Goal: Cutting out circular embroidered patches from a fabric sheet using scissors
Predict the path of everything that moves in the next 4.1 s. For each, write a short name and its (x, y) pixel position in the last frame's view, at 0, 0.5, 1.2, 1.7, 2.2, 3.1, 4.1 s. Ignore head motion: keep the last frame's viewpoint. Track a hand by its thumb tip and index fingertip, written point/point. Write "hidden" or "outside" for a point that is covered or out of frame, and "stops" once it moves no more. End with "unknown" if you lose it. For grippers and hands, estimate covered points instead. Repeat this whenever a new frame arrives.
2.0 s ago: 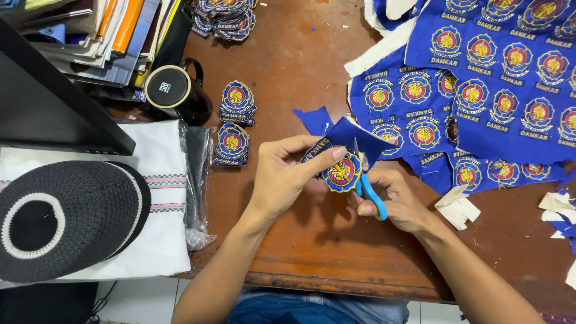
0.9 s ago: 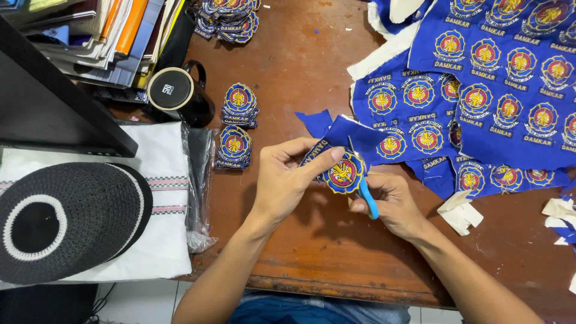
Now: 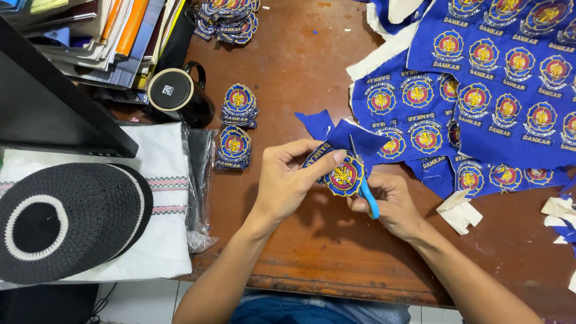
embroidered DAMKAR patch: (342, 174) (333, 160) (326, 171) stops
blue fabric offcut with white backing: (368, 141) (368, 139) (365, 155) stops
left hand: (344, 151)/(339, 146) (345, 151)/(339, 140) (335, 159)/(324, 162) (332, 162)/(322, 166) (333, 160)/(324, 164) (329, 158)/(323, 160) (334, 157)/(329, 157)
right hand: (350, 205)/(352, 199) (348, 199)/(357, 206) (349, 218)/(354, 209) (350, 220)/(356, 210) (350, 220)/(358, 211) (349, 218)/(357, 214) (346, 214)/(358, 213)

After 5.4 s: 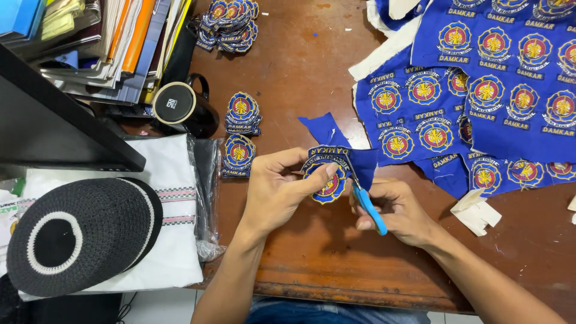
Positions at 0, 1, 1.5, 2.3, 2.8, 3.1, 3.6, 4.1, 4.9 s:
embroidered DAMKAR patch: (326, 178) (323, 182) (321, 183) (319, 185) (317, 185) (317, 186) (318, 187) stops
blue fabric offcut with white backing: (364, 165) (362, 170) (361, 169) (360, 174) (358, 174) (358, 174) (358, 176) stops
left hand: (334, 168)/(331, 164) (329, 174)/(326, 172) (326, 174)/(325, 172) (326, 176)/(324, 173) (323, 175)/(322, 172) (322, 175)/(321, 173) (322, 178)/(321, 176) (322, 180)/(322, 179) (322, 182)/(316, 185)

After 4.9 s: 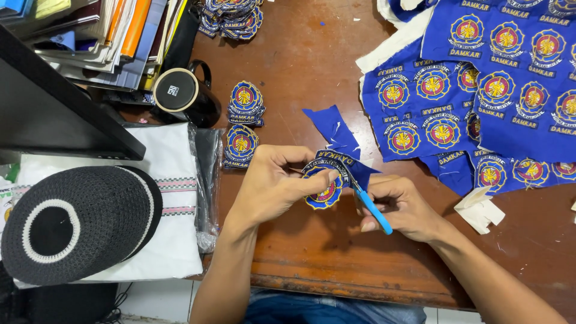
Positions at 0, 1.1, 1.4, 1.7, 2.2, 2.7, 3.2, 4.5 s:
embroidered DAMKAR patch: (323, 184) (330, 181) (330, 181) (330, 181) (329, 181) (331, 184) (330, 183) (320, 155)
blue fabric offcut with white backing: (363, 173) (366, 167) (367, 167) (366, 166) (365, 166) (367, 168) (367, 168) (358, 136)
left hand: (329, 176)/(324, 178) (336, 165)/(332, 161) (335, 165)/(333, 163) (335, 166)/(333, 163) (334, 166)/(332, 162) (337, 170)/(336, 166) (336, 170)/(335, 165) (322, 134)/(320, 125)

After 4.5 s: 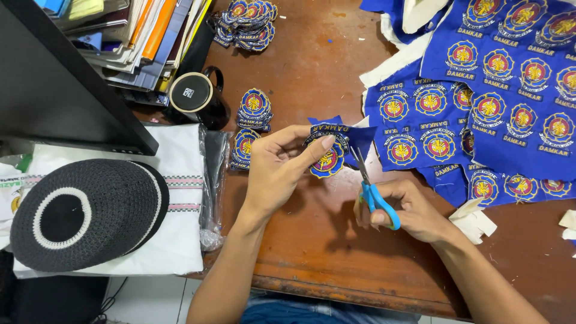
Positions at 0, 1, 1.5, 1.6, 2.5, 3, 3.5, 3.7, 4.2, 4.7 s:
embroidered DAMKAR patch: (326, 156) (339, 166) (346, 175) (347, 176) (350, 180) (352, 179) stops
blue fabric offcut with white backing: (363, 140) (367, 145) (382, 156) (383, 158) (386, 164) (390, 162) stops
left hand: (330, 137)/(327, 128) (344, 150)/(337, 142) (354, 154)/(348, 142) (355, 154)/(349, 145) (356, 158)/(352, 150) (357, 155)/(353, 148) (358, 155)/(354, 150) (358, 155)/(353, 149) stops
right hand: (361, 219)/(370, 227) (352, 216)/(361, 220) (361, 215)/(366, 211) (361, 214)/(363, 208) (362, 215)/(362, 203) (363, 221)/(363, 209) (364, 217)/(361, 202) (365, 215)/(364, 202) stops

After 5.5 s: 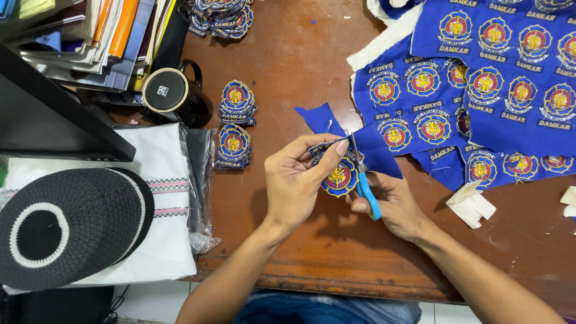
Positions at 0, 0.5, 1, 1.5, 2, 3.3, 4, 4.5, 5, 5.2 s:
left hand: (341, 146)/(337, 138) (341, 149)/(337, 139) (340, 148)/(337, 138) (341, 147)/(336, 138) (341, 147)/(335, 139) (344, 150)/(339, 144) (350, 152)/(346, 145) (349, 153)/(345, 146) (356, 153)/(352, 145) (346, 144)/(342, 139)
right hand: (350, 203)/(352, 195) (350, 202)/(352, 194) (347, 205)/(350, 197) (347, 204)/(352, 199) (344, 206)/(353, 200) (347, 207)/(354, 202) (351, 206)/(356, 200) (349, 203)/(356, 207) stops

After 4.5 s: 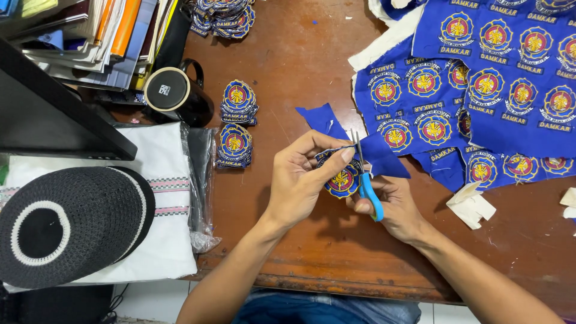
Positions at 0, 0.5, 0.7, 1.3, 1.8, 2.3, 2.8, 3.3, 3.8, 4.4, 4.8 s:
blue-handled scissors: (364, 176) (365, 172) (365, 168) (403, 153) (380, 174) (353, 177) stops
embroidered DAMKAR patch: (341, 176) (341, 173) (338, 169) (332, 161) (311, 152) (287, 136) (294, 137) (301, 139) (307, 142) (313, 147) (314, 147)
blue fabric offcut with white backing: (383, 157) (386, 151) (387, 150) (370, 152) stops
left hand: (350, 152)/(346, 146) (357, 152)/(354, 144) (347, 143)/(343, 138) (331, 136)/(335, 128) (322, 148)/(317, 125) (306, 138)/(295, 116) (315, 142)/(310, 124) (326, 150)/(315, 128) (332, 153)/(323, 136) stops
right hand: (350, 203)/(357, 206) (350, 197)/(359, 206) (351, 192)/(357, 208) (389, 170)/(405, 165) (376, 202)/(401, 191) (348, 213)/(359, 203) (348, 213)/(358, 205) (349, 206)/(363, 202) (346, 208)/(354, 202) (348, 213)/(347, 204) (349, 214)/(347, 203)

